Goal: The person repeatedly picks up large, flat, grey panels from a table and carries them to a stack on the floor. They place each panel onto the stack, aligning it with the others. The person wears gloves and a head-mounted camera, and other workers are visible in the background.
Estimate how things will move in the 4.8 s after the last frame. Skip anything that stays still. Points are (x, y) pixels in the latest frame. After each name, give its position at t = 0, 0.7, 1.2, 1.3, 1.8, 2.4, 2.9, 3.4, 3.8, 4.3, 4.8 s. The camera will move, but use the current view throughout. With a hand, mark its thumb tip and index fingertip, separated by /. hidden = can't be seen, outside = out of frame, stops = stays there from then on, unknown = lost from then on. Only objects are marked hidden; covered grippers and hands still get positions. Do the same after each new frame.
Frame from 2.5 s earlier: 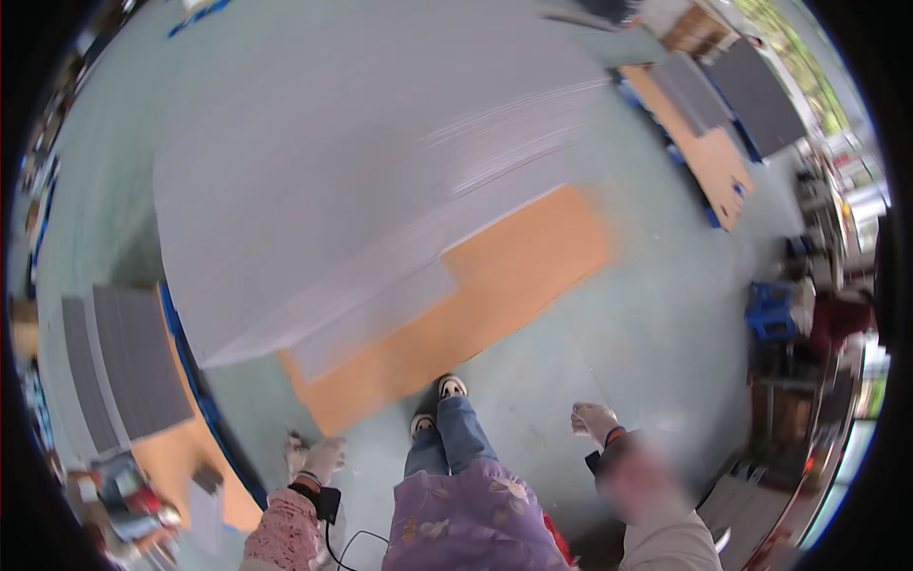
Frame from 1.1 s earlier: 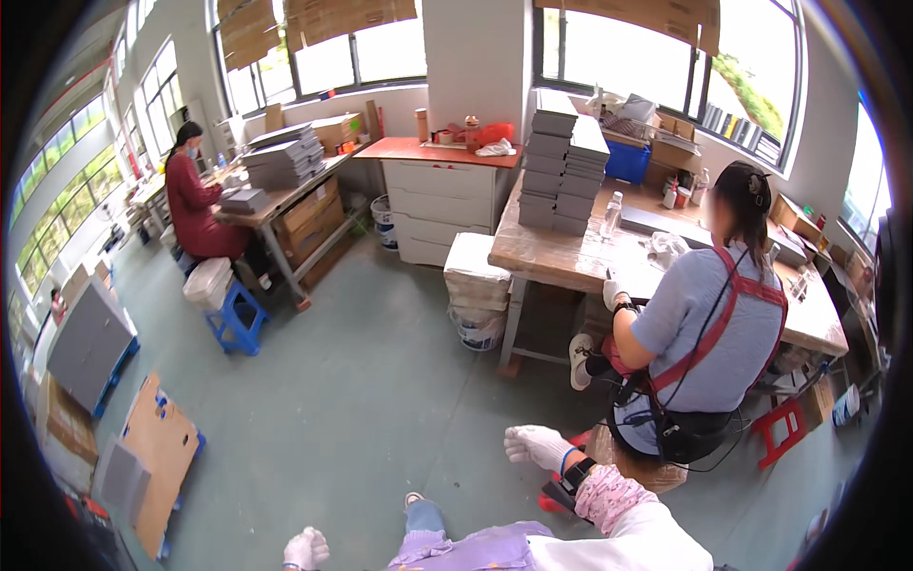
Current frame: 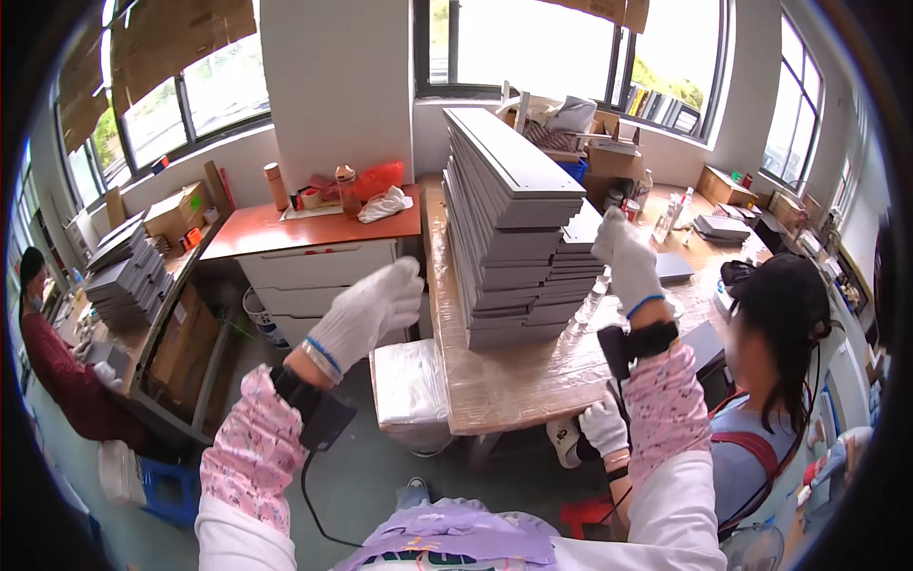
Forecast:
bundle of long grey panels: (502, 160) (489, 159) (495, 156) (498, 158) (503, 161) (492, 172) (448, 209) (419, 234) (404, 230) (418, 229) (416, 241)
left hand: (398, 264)/(418, 273) (502, 165)/(489, 189) (475, 170)/(484, 188) (469, 167)/(482, 186) (473, 160)/(491, 177) (461, 170)/(479, 193) (378, 210)/(389, 226) (325, 246)/(330, 258) (309, 259)/(313, 271) (306, 282)/(313, 277) (297, 266)/(303, 278)
right hand: (612, 217)/(599, 226) (580, 217)/(565, 186) (546, 197)/(545, 200) (543, 196)/(540, 202) (535, 205)/(533, 198) (530, 217)/(525, 238) (500, 245)/(466, 255) (476, 260)/(417, 267) (453, 269)/(404, 272) (457, 283)/(414, 277) (417, 294)/(400, 291)

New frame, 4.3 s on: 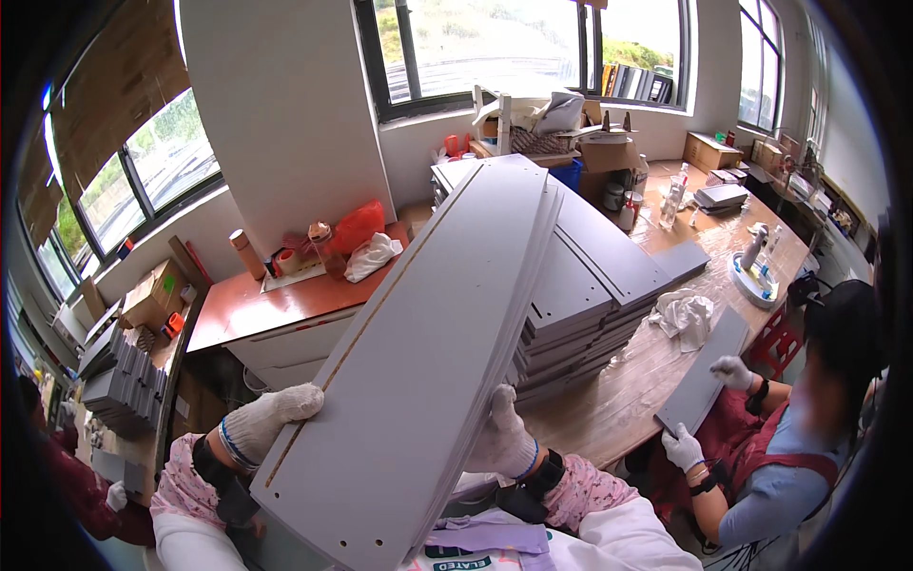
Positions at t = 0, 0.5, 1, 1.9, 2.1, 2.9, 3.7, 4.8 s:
bundle of long grey panels: (435, 328) (430, 330) (412, 326) (369, 335) (388, 329) (394, 311) (403, 457) hidden
left hand: (311, 425)/(317, 410) (294, 414)/(305, 420) (200, 465)/(264, 463) (204, 444)/(240, 433) (209, 429)/(244, 420) (217, 442)/(247, 435) (183, 443)/(215, 432) outside
right hand: (504, 394)/(446, 394) (442, 382)/(421, 386) (427, 402)/(409, 409) (442, 409)/(437, 440) (569, 171)/(559, 207) (519, 163)/(526, 195) (670, 379)/(641, 380) unknown

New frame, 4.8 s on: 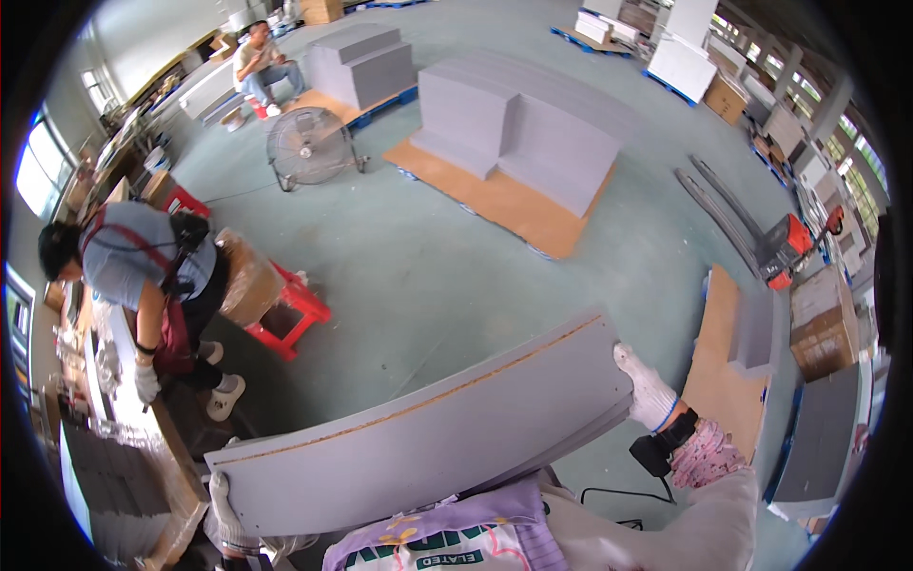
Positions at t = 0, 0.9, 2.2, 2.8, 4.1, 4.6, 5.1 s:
bundle of long grey panels: (435, 443) (527, 192) (545, 184) (541, 198) (545, 179) stops
left hand: (217, 478)/(232, 450) (439, 130)/(440, 150) (505, 148)/(502, 157) (501, 166)/(500, 179) (497, 147)/(499, 157) (521, 155)/(524, 169) (529, 155)/(528, 175)
right hand: (605, 387)/(602, 348) (642, 238)/(627, 247) (606, 209)/(601, 222) (603, 226)/(595, 234) (593, 215)/(603, 212) (587, 209)/(589, 219) (588, 205)/(584, 209)

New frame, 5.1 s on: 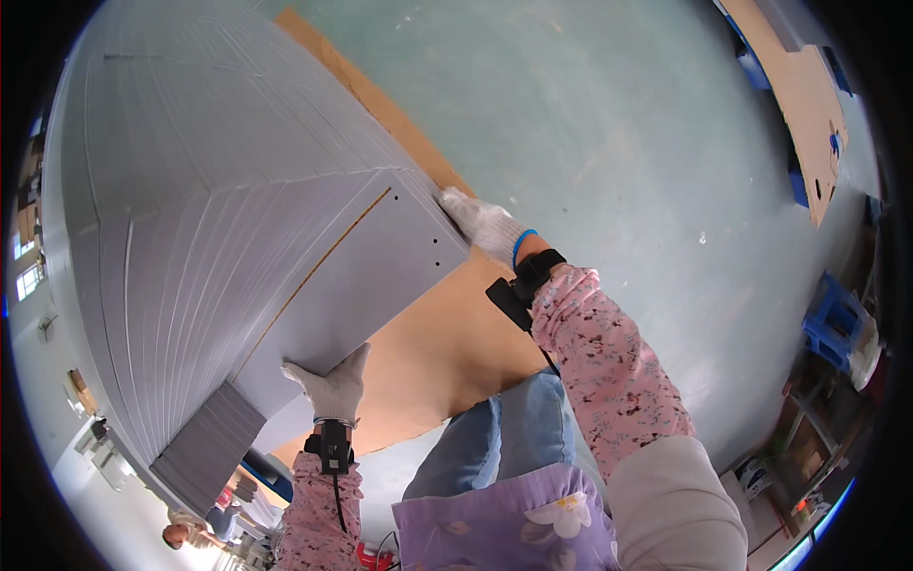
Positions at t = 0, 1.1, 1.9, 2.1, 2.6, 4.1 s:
bundle of long grey panels: (349, 293) (333, 321) (309, 313) (331, 278) (302, 334) hidden
left hand: (278, 365)/(321, 333) (287, 370)/(320, 353) (289, 367)/(305, 364) (320, 395)/(313, 381) (442, 536)/(452, 529) (745, 552)/(741, 549)
right hand: (449, 202)/(444, 196) (497, 186)/(474, 200) (443, 176)/(449, 192) (432, 202)/(447, 222) (408, 366)/(424, 373) outside

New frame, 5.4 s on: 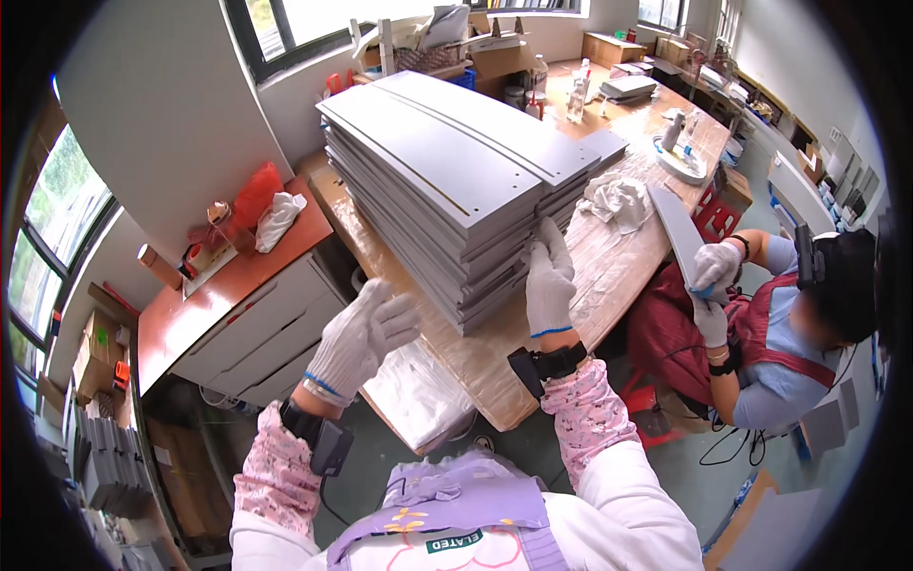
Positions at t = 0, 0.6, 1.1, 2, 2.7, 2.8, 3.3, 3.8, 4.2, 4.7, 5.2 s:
bundle of long grey panels: (421, 154) (426, 156) (430, 162) (408, 184) (417, 192) (418, 193) (408, 194) (404, 188) (403, 190) (398, 182) (393, 187)
left hand: (369, 283)/(399, 289) (436, 200)/(452, 243) (407, 199)/(445, 238) (405, 228)/(429, 242) (391, 228)/(423, 242) (396, 234)/(427, 248) (396, 251)/(422, 266) (399, 248)/(418, 263) (401, 251)/(421, 268) (401, 250)/(421, 267) (416, 252)/(421, 282)
right hand: (538, 243)/(544, 223) (546, 241)/(548, 222) (535, 248)/(532, 228) (549, 217)/(533, 231) (509, 232)/(497, 261) (498, 220)/(499, 239) (491, 135)/(497, 123) (504, 162)/(519, 136) (492, 154)/(501, 134) (500, 163)/(498, 139) (541, 148)/(533, 129)

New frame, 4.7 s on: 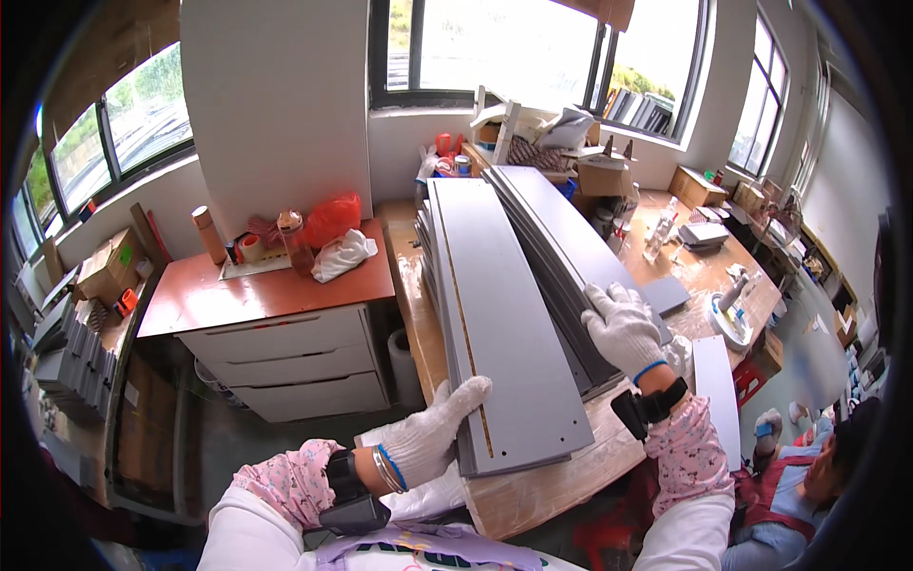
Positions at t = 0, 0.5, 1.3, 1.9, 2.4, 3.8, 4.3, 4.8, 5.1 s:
bundle of long grey panels: (499, 314) (493, 308) (500, 340) (424, 421) (369, 445) (297, 483) (239, 543) outside outside
left hand: (479, 383)/(481, 389) (486, 380)/(470, 395) (474, 410)/(472, 404) (328, 497)/(349, 498) (254, 493)/(281, 481) (177, 512)/(213, 488) (146, 534)/(179, 520) (147, 564)/(199, 558) outside
right hand: (588, 315)/(592, 288) (633, 321)/(632, 299) (549, 467)/(553, 423) (456, 433)/(429, 430) (432, 430)/(413, 418) (389, 405)/(380, 395) (313, 441)/(315, 429) (517, 570)/(479, 547) outside

